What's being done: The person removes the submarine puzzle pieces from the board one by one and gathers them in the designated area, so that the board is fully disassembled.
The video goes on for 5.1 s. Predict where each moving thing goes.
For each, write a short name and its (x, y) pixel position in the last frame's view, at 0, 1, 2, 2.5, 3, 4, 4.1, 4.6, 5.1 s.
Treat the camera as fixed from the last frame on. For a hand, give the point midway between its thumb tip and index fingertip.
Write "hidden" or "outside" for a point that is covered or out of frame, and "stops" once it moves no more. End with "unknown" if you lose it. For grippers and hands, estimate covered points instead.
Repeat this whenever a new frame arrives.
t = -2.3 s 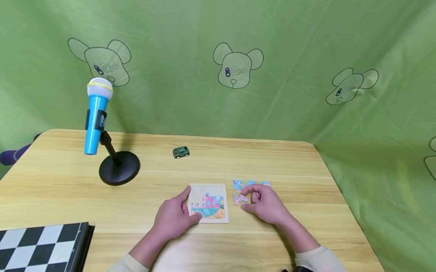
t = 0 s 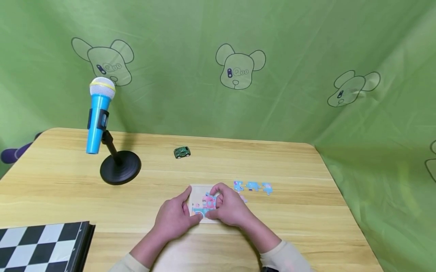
pink puzzle piece with periscope: (210, 201) (207, 202) (237, 200) (252, 199) (255, 201) hidden hidden (256, 200) (256, 200)
right hand: (219, 204) (218, 204) (247, 203) (263, 202) (266, 203) (238, 204) (234, 205) (227, 205) (227, 205)

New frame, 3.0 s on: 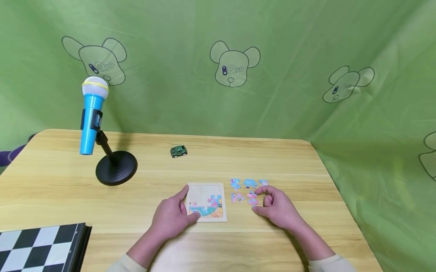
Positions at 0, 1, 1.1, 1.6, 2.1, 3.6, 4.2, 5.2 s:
blue and pink puzzle piece with submarine tail: (215, 201) (215, 201) (215, 201) (215, 201) (215, 201) (213, 202) (214, 203) (255, 198)
right hand: (263, 200) (236, 202) (231, 202) (225, 203) (224, 203) (227, 203) (230, 204) (269, 200)

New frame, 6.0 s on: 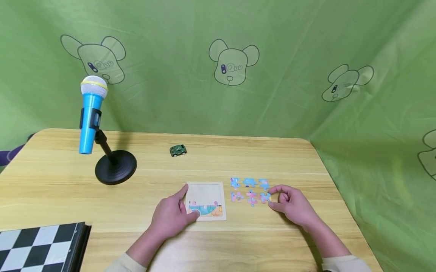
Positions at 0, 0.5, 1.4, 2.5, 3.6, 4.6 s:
right hand: (278, 198) (274, 197) (224, 200) (207, 208) (207, 207) (212, 207)

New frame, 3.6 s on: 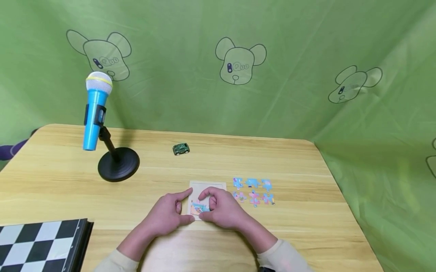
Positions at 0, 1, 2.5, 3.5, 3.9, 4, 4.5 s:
teal and orange corner puzzle piece: (198, 208) (201, 207) (240, 214) hidden hidden hidden hidden
right hand: (210, 207) (215, 207) (251, 214) (223, 209) stops

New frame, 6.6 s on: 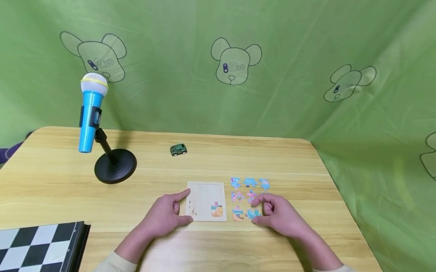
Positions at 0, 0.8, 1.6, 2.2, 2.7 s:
orange corner puzzle piece: (217, 211) (215, 208) (215, 206) (241, 208) hidden
right hand: (260, 213) (229, 206) (228, 207) (253, 208) unknown

